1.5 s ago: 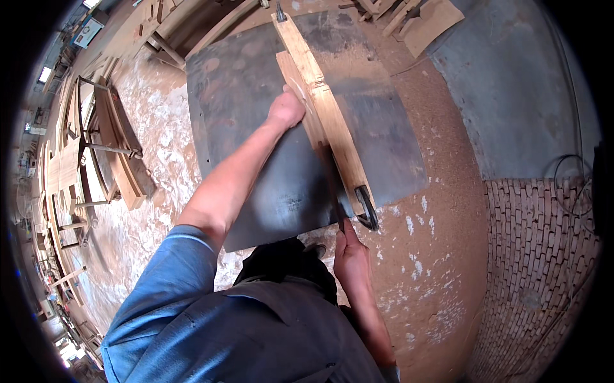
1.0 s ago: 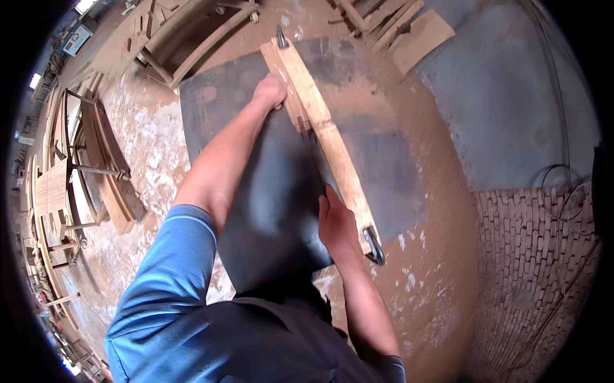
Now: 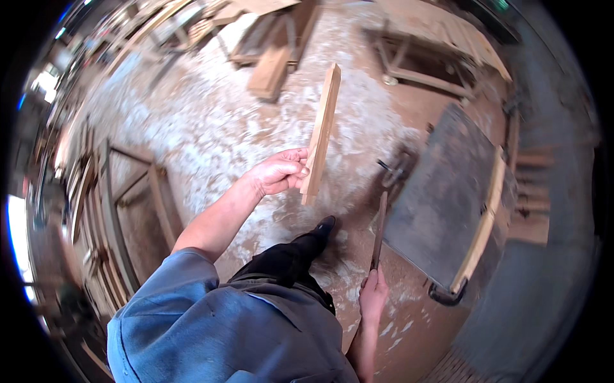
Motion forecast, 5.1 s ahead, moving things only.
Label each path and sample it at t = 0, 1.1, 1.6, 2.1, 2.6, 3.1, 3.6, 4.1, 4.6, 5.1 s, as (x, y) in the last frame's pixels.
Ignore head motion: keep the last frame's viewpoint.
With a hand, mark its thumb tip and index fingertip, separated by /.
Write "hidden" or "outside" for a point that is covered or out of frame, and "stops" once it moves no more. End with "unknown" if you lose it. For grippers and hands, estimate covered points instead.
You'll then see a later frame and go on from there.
dark thin push stick: (379, 235) (213, 203) (183, 197) (190, 198) (256, 241) (380, 330) (406, 344) (419, 312) (430, 301) (456, 264)
short wooden rail with tenon ends: (321, 134) (76, 179) (74, 188) (74, 188) hidden hidden hidden hidden hidden hidden
short wooden rail with tenon ends: hidden (89, 255) (91, 257) (76, 222) (127, 150) (404, 251) (445, 261) (462, 256) (470, 242) (483, 210)
left hand: (307, 173)/(322, 157) (77, 174)/(80, 178) (90, 245)/(89, 249) (81, 221)/(84, 221) (133, 152)/(145, 148) (398, 250)/(399, 249) (444, 269)/(447, 251) (453, 254)/(450, 241) (457, 239)/(453, 229) (471, 203)/(467, 194)
right hand: (374, 272)/(377, 262) (217, 222)/(230, 228) (186, 205)/(195, 211) (195, 214)/(203, 213) (259, 281)/(267, 271) (353, 352)/(360, 345) (379, 363)/(384, 357) (398, 340)/(401, 335) (417, 326)/(417, 321) (445, 287)/(444, 284)

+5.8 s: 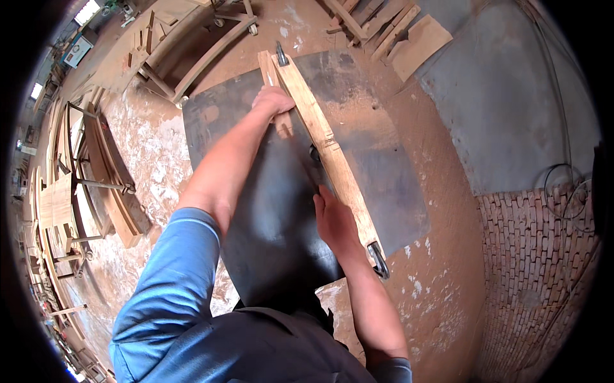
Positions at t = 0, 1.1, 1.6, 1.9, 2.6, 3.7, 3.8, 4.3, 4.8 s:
dark thin push stick: (305, 163) (368, 315) (367, 306) (358, 280) (326, 198) (272, 283) (255, 298) (217, 339) (179, 364)
short wooden rail with tenon ends: (274, 93) (343, 234) (339, 224) (323, 193) (291, 121) (168, 308) (161, 332) outside outside
left hand: (282, 103)/(275, 102) (342, 234)/(323, 220) (340, 223)/(320, 210) (324, 187)/(306, 181) (292, 116)/(279, 114) (182, 322)/(179, 307) (175, 343)/(170, 329) outside outside
right hand: (319, 199)/(323, 189) (373, 351)/(376, 339) (374, 339)/(377, 327) (365, 315)/(368, 303) (337, 239)/(342, 226) (302, 313)/(298, 299) (286, 322)/(281, 309) (234, 348)/(238, 344) (189, 372)/(199, 374)

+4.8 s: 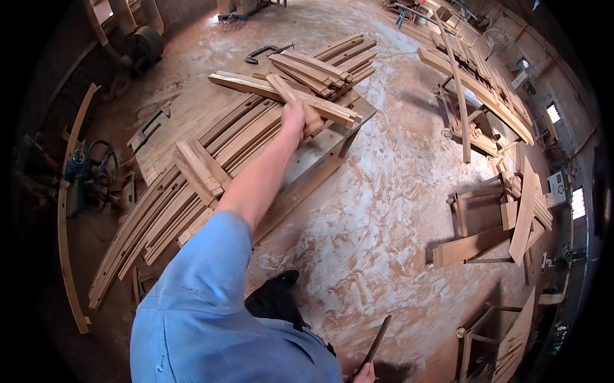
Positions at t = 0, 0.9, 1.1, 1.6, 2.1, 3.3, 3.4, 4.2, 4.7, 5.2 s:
dark thin push stick: (378, 340) (368, 312) (364, 319) (358, 370) outside outside outside outside outside outside
short wooden rail with tenon ends: (295, 102) (273, 87) (273, 87) hidden hidden hidden hidden hidden hidden hidden
short wooden rail with tenon ends: (199, 168) (197, 170) (196, 175) (372, 264) outside outside outside outside outside outside
left hand: (296, 101)/(300, 105) (201, 166)/(193, 171) (196, 160)/(190, 165) (359, 266)/(368, 258) outside outside outside outside outside outside
right hand: (371, 361)/(360, 366) (371, 335)/(365, 344) (365, 343)/(358, 351) outside outside outside outside outside outside outside

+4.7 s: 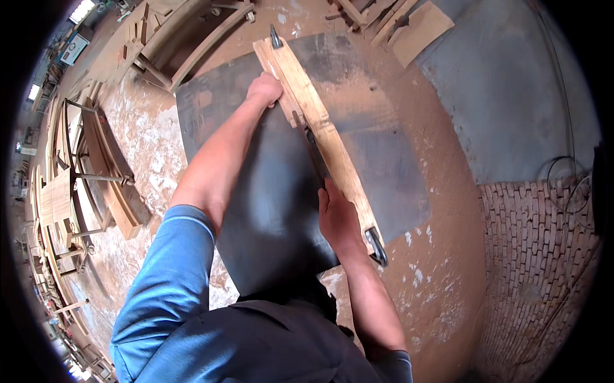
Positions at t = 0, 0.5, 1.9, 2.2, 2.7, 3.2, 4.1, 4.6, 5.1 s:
dark thin push stick: (314, 153) (337, 219) (367, 290) (359, 275) (336, 214) (305, 140) (270, 269) (222, 326) (189, 352)
short wooden rail with tenon ends: (278, 82) (245, 116) (333, 205) (322, 183) (298, 129) (276, 75) (158, 281) (163, 370) outside
left hand: (276, 85)/(269, 85) (240, 122)/(247, 122) (338, 210)/(313, 189) (325, 185)/(306, 170) (300, 128)/(283, 120) (287, 86)/(265, 74) (172, 300)/(170, 286) (169, 378)/(167, 370) outside
right hand: (321, 192)/(326, 180) (347, 267)/(348, 253) (375, 326)/(378, 313) (367, 310)/(370, 297) (349, 257)/(352, 244) (319, 181)/(323, 172) (300, 301)/(297, 287) (243, 339)/(245, 330) (201, 363)/(205, 355)

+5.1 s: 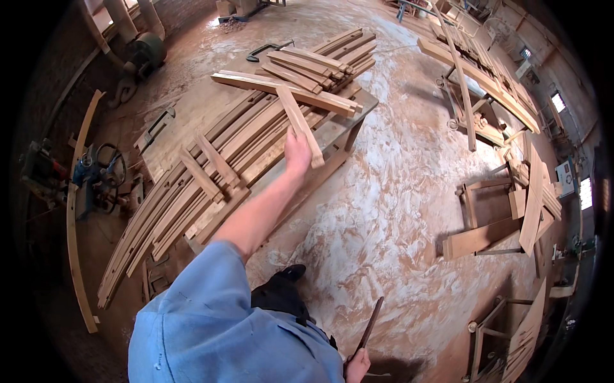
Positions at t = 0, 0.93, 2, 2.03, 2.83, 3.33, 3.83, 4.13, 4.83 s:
dark thin push stick: (370, 326) (370, 303) outside outside outside outside outside outside outside
short wooden rail with tenon ends: (300, 126) (276, 93) hidden hidden hidden hidden hidden hidden hidden
short wooden rail with tenon ends: (219, 161) (218, 162) outside outside outside outside outside outside outside
left hand: (303, 131)/(302, 125) (221, 153)/(208, 153) outside outside outside outside outside outside outside
right hand: (361, 352)/(360, 352) (371, 328)/(361, 329) outside outside outside outside outside outside outside

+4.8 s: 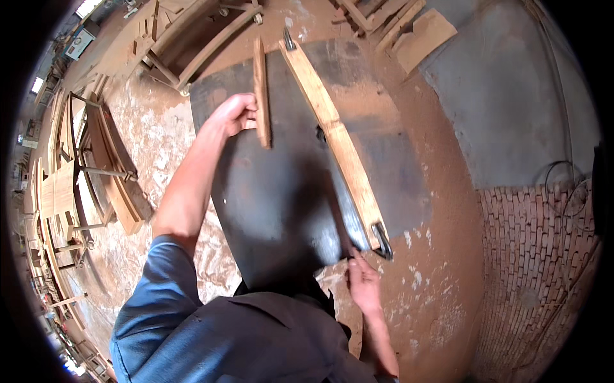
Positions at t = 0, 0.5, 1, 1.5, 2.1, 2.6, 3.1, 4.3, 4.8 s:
dark thin push stick: (338, 215) (407, 281) (372, 291) (364, 273) (345, 216) (315, 138) (319, 226) (198, 347) (182, 358)
short wooden rail with tenon ends: (262, 94) (336, 213) (347, 213) (336, 189) (314, 131) (290, 77) (236, 129) outside hidden
left hand: (254, 106)/(261, 102) (321, 205)/(335, 196) (346, 208)/(333, 199) (334, 183)/(320, 175) (310, 126)/(295, 119) (297, 82)/(280, 75) (237, 153)/(249, 135) outside outside
right hand: (351, 262)/(351, 249) (402, 320)/(402, 307) (378, 328)/(380, 316) (373, 309)/(375, 298) (356, 257)/(359, 246) (325, 173)/(331, 165) (333, 266)/(335, 254) (209, 358)/(217, 350) (188, 365)/(195, 364)

